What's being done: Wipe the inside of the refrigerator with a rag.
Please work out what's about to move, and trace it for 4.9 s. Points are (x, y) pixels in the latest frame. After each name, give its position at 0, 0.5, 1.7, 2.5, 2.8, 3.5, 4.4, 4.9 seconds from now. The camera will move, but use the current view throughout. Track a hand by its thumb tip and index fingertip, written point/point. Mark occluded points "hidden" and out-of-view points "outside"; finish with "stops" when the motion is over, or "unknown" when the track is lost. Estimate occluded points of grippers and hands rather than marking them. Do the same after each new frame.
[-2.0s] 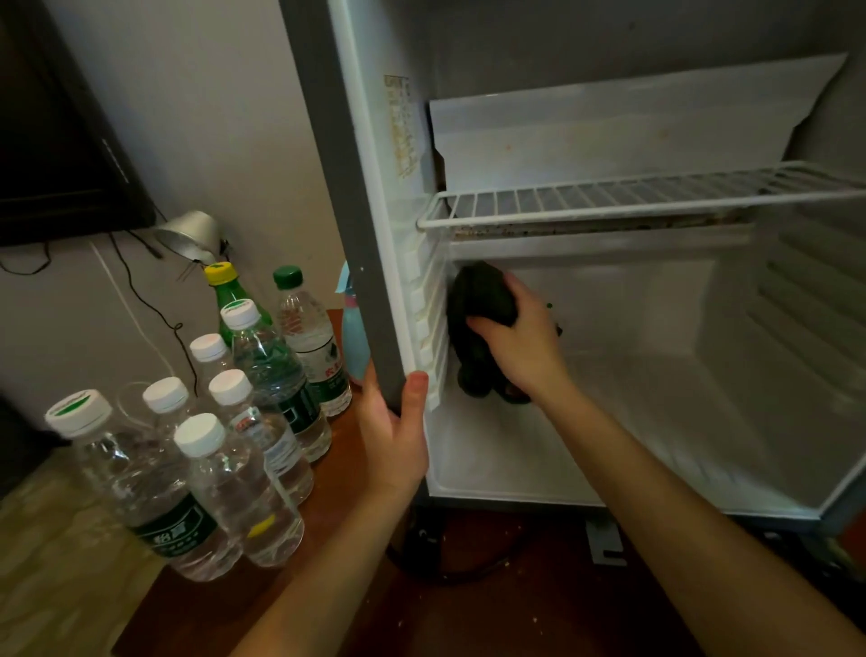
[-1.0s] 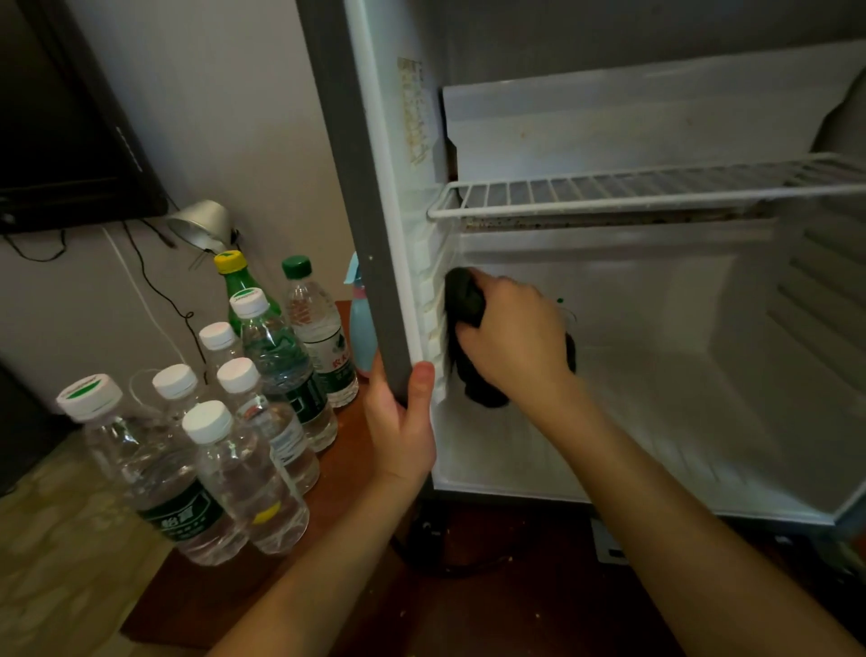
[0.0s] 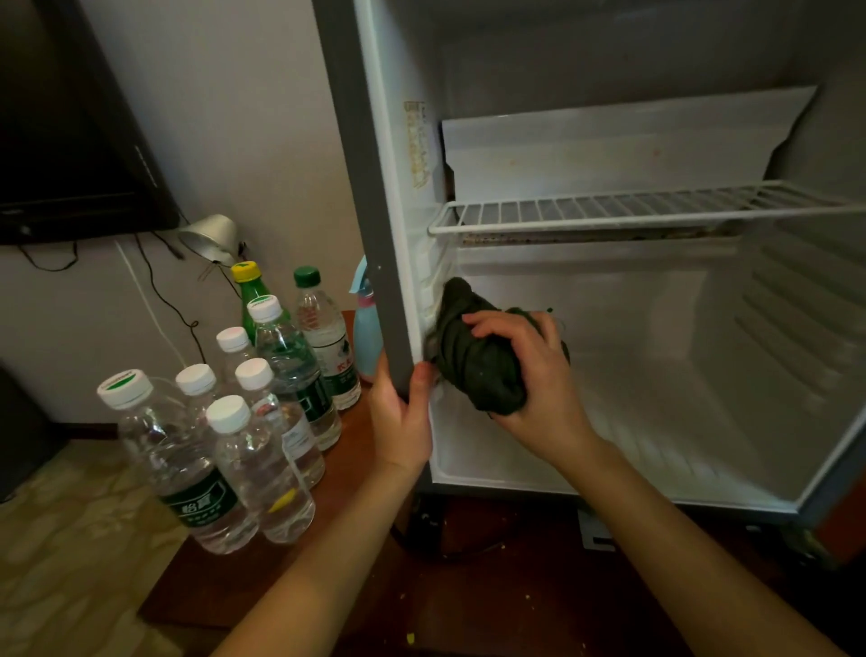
dark green rag: (484, 352) (468, 372) (489, 352) (462, 323) (490, 380) (522, 356) (469, 343) (568, 406)
left hand: (421, 350)/(408, 326) (429, 353)/(405, 325) (421, 359)/(402, 327) (425, 354)/(405, 325) (418, 354)/(409, 325) (421, 354)/(403, 325) (417, 353)/(406, 326) (480, 421)/(487, 408)
right hand: (461, 385)/(464, 326) (457, 405)/(448, 336) (485, 340)/(507, 289) (456, 313)/(455, 263) (476, 366)/(473, 327) (522, 358)/(518, 344) (454, 344)/(451, 331) (581, 447)/(558, 403)

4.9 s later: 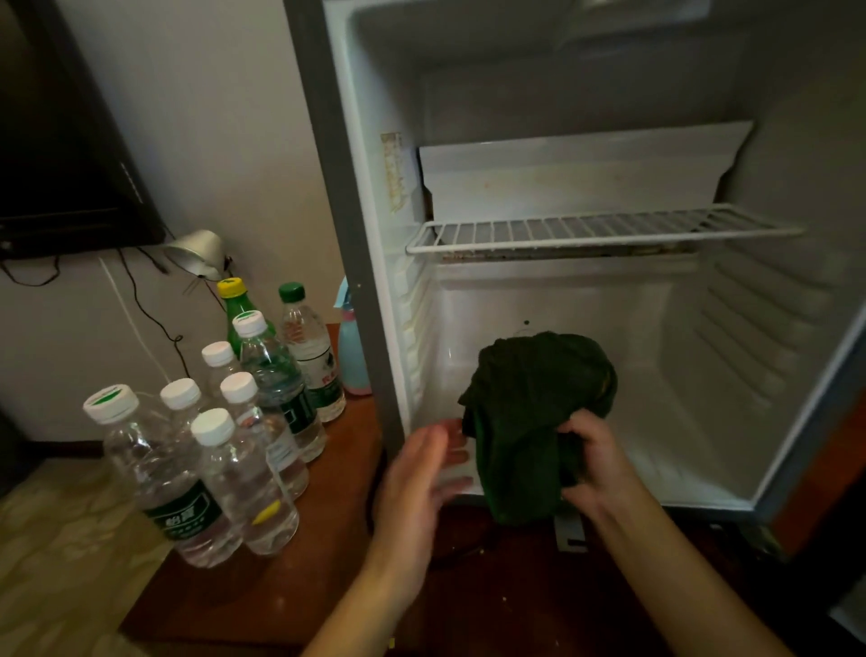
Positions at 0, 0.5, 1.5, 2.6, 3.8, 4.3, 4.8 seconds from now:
dark green rag: (534, 413) (499, 422) (445, 348) (454, 349) (415, 311) (432, 363) (443, 388)
left hand: (453, 429)/(464, 417) (523, 436)/(481, 380) (351, 325)/(354, 299) (355, 323)/(348, 294) (352, 314)/(357, 289) (345, 313)/(344, 291) (290, 360)/(286, 323)
right hand: (546, 450)/(527, 411) (497, 423)/(487, 327) (429, 347)/(419, 316) (456, 288)/(453, 262) (398, 273)/(404, 210) (428, 344)/(411, 266) (419, 440)/(371, 393)

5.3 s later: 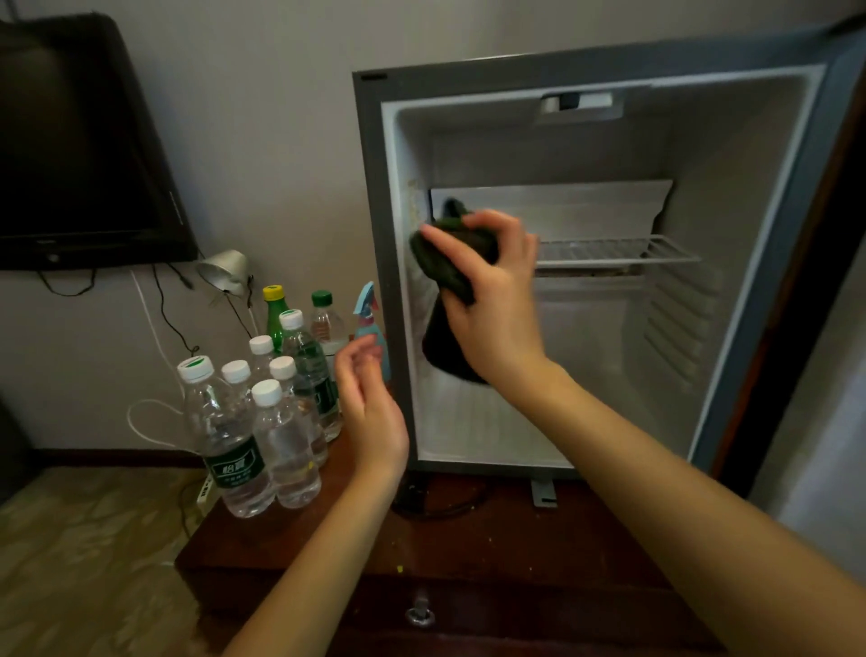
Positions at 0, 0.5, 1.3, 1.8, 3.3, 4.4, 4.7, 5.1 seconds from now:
dark green rag: (456, 284) (450, 386) (549, 424) (620, 332) (612, 348) (653, 360) (642, 341) (647, 344)
left hand: (369, 352)/(379, 339) (362, 354)/(369, 340) (571, 392)/(549, 384) (631, 293)/(615, 281) (628, 323)/(635, 294) (664, 352)/(685, 309) (661, 331)/(671, 295) (662, 338)/(676, 299)
right hand: (445, 279)/(429, 227) (443, 399)/(408, 361) (597, 391)/(606, 355) (606, 415)/(599, 408) (589, 433)/(588, 423) (585, 431)/(579, 407) stops

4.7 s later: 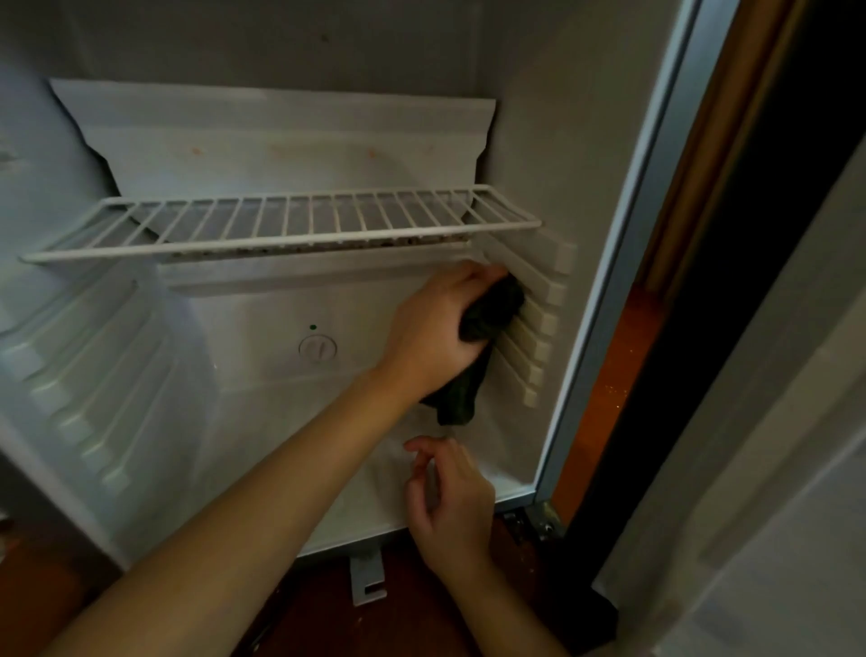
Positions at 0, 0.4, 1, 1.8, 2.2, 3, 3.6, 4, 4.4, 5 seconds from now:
dark green rag: (476, 339) (483, 343) (428, 381) (470, 346) (479, 356) (490, 391) (407, 375) (477, 379) (495, 390) (500, 384)
left hand: (497, 324)/(505, 271) (499, 335)/(512, 278) (433, 349)/(429, 324) (486, 328)/(492, 295) (490, 348)/(506, 304) (494, 387)/(525, 343) (406, 341)/(402, 318) (499, 352)/(489, 334) (490, 397)/(510, 342) (499, 394)/(507, 339)
right hand: (414, 476)/(403, 442) (414, 476)/(404, 445) (413, 475)/(414, 476) (412, 474)/(402, 445) (409, 477)/(401, 447) (409, 474)/(411, 471) (403, 481)/(400, 471) (405, 481)/(404, 462) (403, 477)/(406, 472) (399, 480)/(410, 486)

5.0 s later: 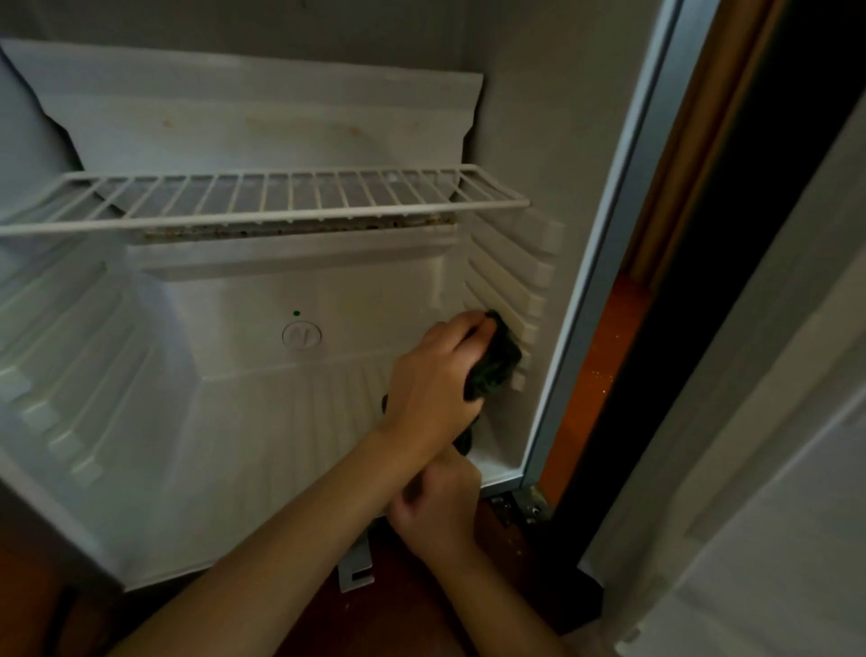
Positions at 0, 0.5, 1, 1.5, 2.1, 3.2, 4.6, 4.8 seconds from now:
dark green rag: (487, 368) (484, 389) (329, 439) (320, 527) (316, 421) (412, 363) (480, 391) (460, 377)
left hand: (487, 378)/(494, 322) (486, 406)/(501, 342) (305, 405)/(303, 356) (273, 463)/(358, 445) (258, 394)/(306, 372) (415, 304)/(381, 278) (478, 411)/(491, 354) (470, 371)/(470, 325)
right hand: (386, 466)/(398, 472) (385, 474)/(381, 469) (446, 458)/(440, 400) (356, 528)/(365, 438) (373, 459)/(387, 390) (438, 466)/(458, 424) (438, 478)/(450, 453) (438, 476)/(449, 447)

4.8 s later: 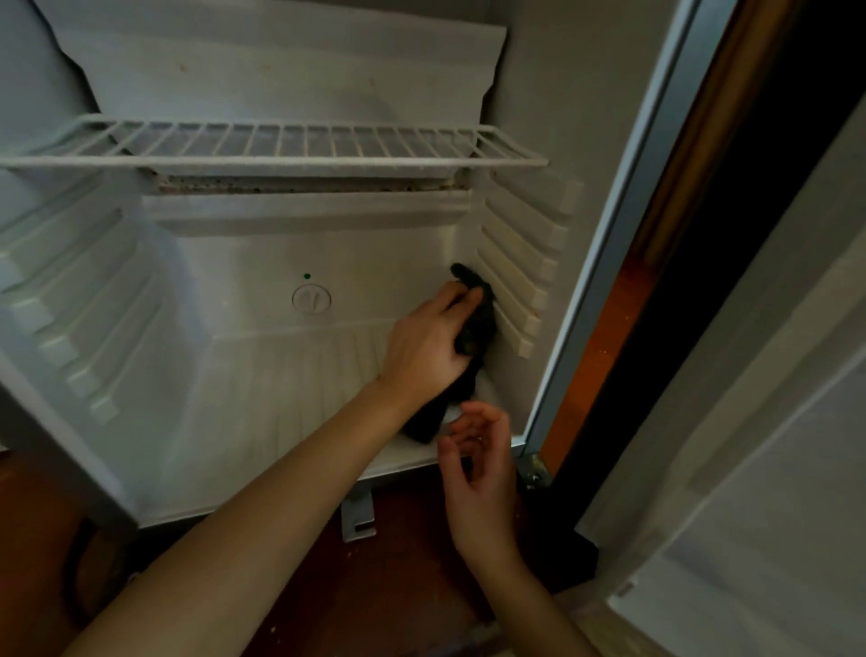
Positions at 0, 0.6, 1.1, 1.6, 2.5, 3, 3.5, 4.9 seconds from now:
dark green rag: (467, 345) (501, 382) (497, 344) (507, 349) (480, 336) (477, 327) (483, 328) (479, 270)
left hand: (477, 340)/(480, 294) (507, 410)/(528, 343) (487, 370)/(508, 303) (490, 387)/(523, 315) (485, 351)/(498, 299) (476, 339)/(504, 284) (490, 338)/(502, 282) (490, 224)/(468, 193)
right hand: (441, 438)/(453, 410) (448, 437)/(470, 398) (445, 442)/(455, 417) (442, 445)/(453, 421) (444, 441)/(452, 418) stops

